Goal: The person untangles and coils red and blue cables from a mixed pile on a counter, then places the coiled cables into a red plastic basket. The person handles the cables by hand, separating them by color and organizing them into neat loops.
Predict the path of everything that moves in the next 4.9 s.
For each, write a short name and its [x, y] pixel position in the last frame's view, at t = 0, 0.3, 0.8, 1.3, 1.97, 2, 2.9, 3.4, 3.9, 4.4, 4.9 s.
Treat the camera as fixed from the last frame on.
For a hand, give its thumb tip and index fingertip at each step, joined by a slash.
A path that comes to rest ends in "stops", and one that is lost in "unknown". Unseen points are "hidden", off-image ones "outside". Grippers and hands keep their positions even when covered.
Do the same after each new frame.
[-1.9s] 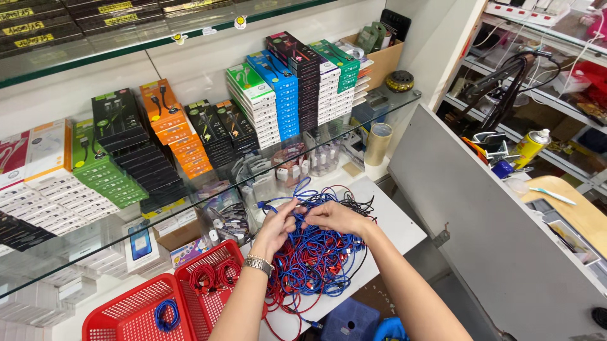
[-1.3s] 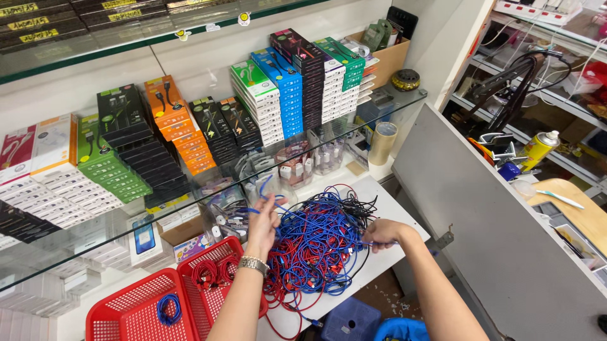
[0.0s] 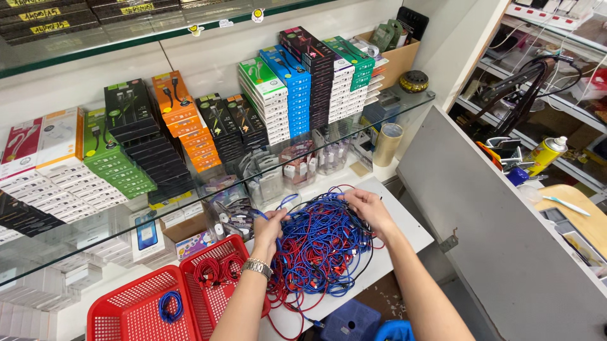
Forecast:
blue braided charging cable: [287, 203] [294, 199] [286, 209] [284, 209] [291, 186] [289, 188] [295, 214] [285, 208] [267, 209] [286, 218] [285, 219]
left hand: [286, 209]/[286, 213] [294, 209]/[295, 211] [299, 215]/[297, 218] [295, 206]/[296, 221] [270, 203]/[281, 213] [269, 201]/[282, 209] [285, 207]/[298, 212] [280, 213]/[290, 223] [264, 192]/[274, 189] [279, 206]/[294, 213] [284, 212]/[288, 222]
right hand: [346, 195]/[339, 198] [328, 227]/[320, 223] [308, 214]/[305, 215] [334, 207]/[326, 198] [327, 175]/[324, 180] [324, 180]/[321, 186] [309, 209]/[307, 214] [311, 184]/[306, 192] [283, 245]/[282, 260] [311, 203]/[306, 208] [305, 203]/[299, 211]

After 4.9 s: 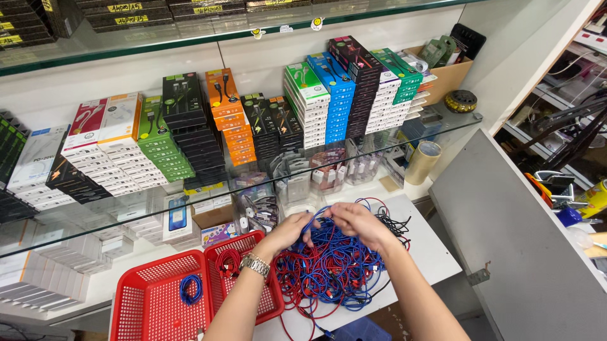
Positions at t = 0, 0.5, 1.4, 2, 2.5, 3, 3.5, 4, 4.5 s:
blue braided charging cable: [312, 222] [298, 207] [323, 229] [331, 229] [330, 220] [324, 217] [317, 222] [286, 229] [225, 257]
left hand: [312, 215]/[315, 226] [304, 202]/[309, 203] [316, 225]/[320, 226] [325, 225]/[326, 228] [322, 219]/[319, 213] [318, 216]/[321, 219] [311, 221]/[307, 220] [278, 229]/[276, 227] [213, 258]/[210, 255]
right hand: [334, 209]/[328, 216] [313, 254]/[308, 260] [330, 225]/[323, 222] [344, 217]/[337, 220] [324, 228]/[338, 222] [342, 216]/[339, 213] [326, 222]/[325, 218] [294, 230]/[293, 215] [238, 248]/[234, 243]

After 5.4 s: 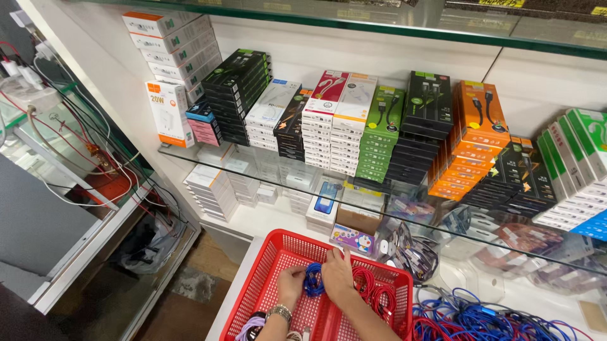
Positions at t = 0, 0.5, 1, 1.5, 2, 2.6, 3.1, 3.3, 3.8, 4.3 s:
blue braided charging cable: [314, 278] [326, 275] [330, 293] stops
left hand: [304, 272]/[305, 268] [328, 259]/[331, 257] [454, 321]/[456, 319] outside outside outside outside outside/[439, 340] outside outside
right hand: [328, 271]/[329, 270] [341, 266]/[344, 263] [473, 335]/[473, 329] outside outside outside outside outside outside outside

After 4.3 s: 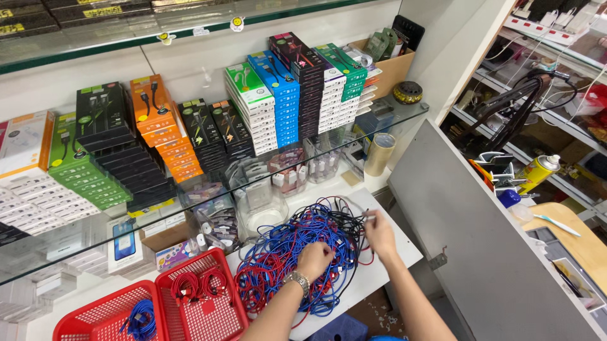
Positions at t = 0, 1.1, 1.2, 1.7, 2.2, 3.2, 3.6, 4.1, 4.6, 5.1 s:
blue braided charging cable: hidden [287, 233] [287, 234] [289, 217] [286, 213] [250, 242] [250, 230] [258, 213] [262, 217] [266, 209]
left hand: [333, 254]/[329, 252] [267, 227]/[278, 220] [271, 230]/[285, 225] [261, 244]/[268, 245] [257, 239]/[265, 243] [224, 227]/[232, 222] [254, 236]/[262, 237] [240, 238]/[251, 243] [216, 239]/[226, 240] [270, 226]/[278, 229]
right hand: [367, 223]/[365, 217] [297, 234]/[289, 239] [296, 233]/[287, 236] [329, 198]/[319, 201] [329, 203]/[329, 211] [281, 236]/[276, 243] [272, 206]/[263, 204] [282, 202]/[275, 210] [297, 211]/[295, 217] [261, 211]/[267, 211]

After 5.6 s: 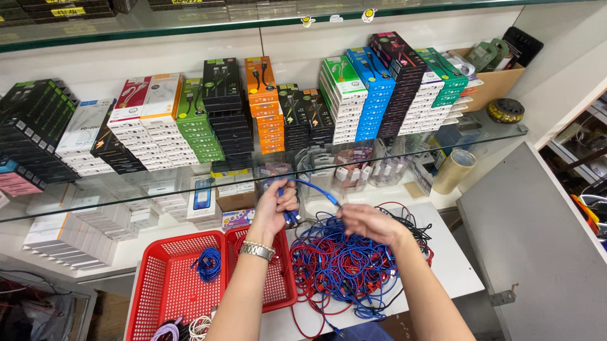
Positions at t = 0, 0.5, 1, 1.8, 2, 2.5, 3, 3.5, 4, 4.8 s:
blue braided charging cable: [311, 188] [332, 183] [317, 204] [330, 211] [347, 216] [330, 209] [365, 219] [361, 229] [335, 205] [330, 204]
left hand: [285, 178]/[291, 186] [302, 194]/[313, 200] [316, 193]/[317, 197] [334, 202]/[335, 209] [342, 213]/[348, 234] [341, 209]/[342, 206] [362, 203]/[374, 210] [363, 220]/[365, 244] [350, 205]/[341, 213] [341, 202]/[342, 202]
right hand: [345, 208]/[337, 213] [376, 185]/[368, 187] [350, 247]/[339, 257] [347, 242]/[339, 253] [382, 200]/[372, 205] [348, 238]/[343, 248] [372, 231]/[367, 236] [401, 216]/[392, 221] [346, 240]/[342, 245] [339, 235]/[337, 231]

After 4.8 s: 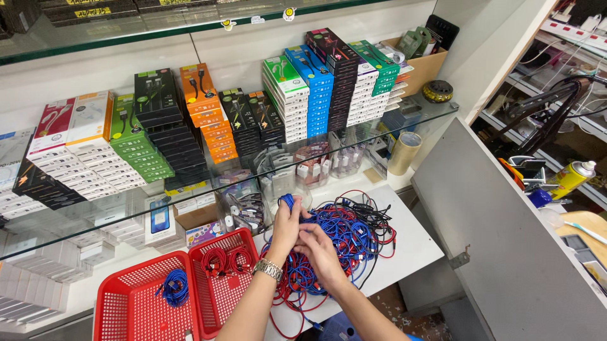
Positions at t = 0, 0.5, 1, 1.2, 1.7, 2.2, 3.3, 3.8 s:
blue braided charging cable: [288, 206] [310, 224] [321, 220] [315, 218] [334, 232] [327, 224] [188, 262] [115, 301]
left hand: [298, 201]/[301, 201] [308, 205]/[319, 228] [321, 227]/[319, 216] [316, 214]/[309, 208] [333, 235]/[326, 217] [320, 225]/[317, 211] [178, 272]/[175, 266] [116, 314]/[112, 309]
right hand: [301, 235]/[299, 231] [312, 230]/[308, 212] [322, 217]/[328, 218] [318, 222]/[318, 223] [341, 218]/[332, 217] [337, 218]/[335, 211] [202, 252]/[199, 245] [130, 288]/[123, 283]

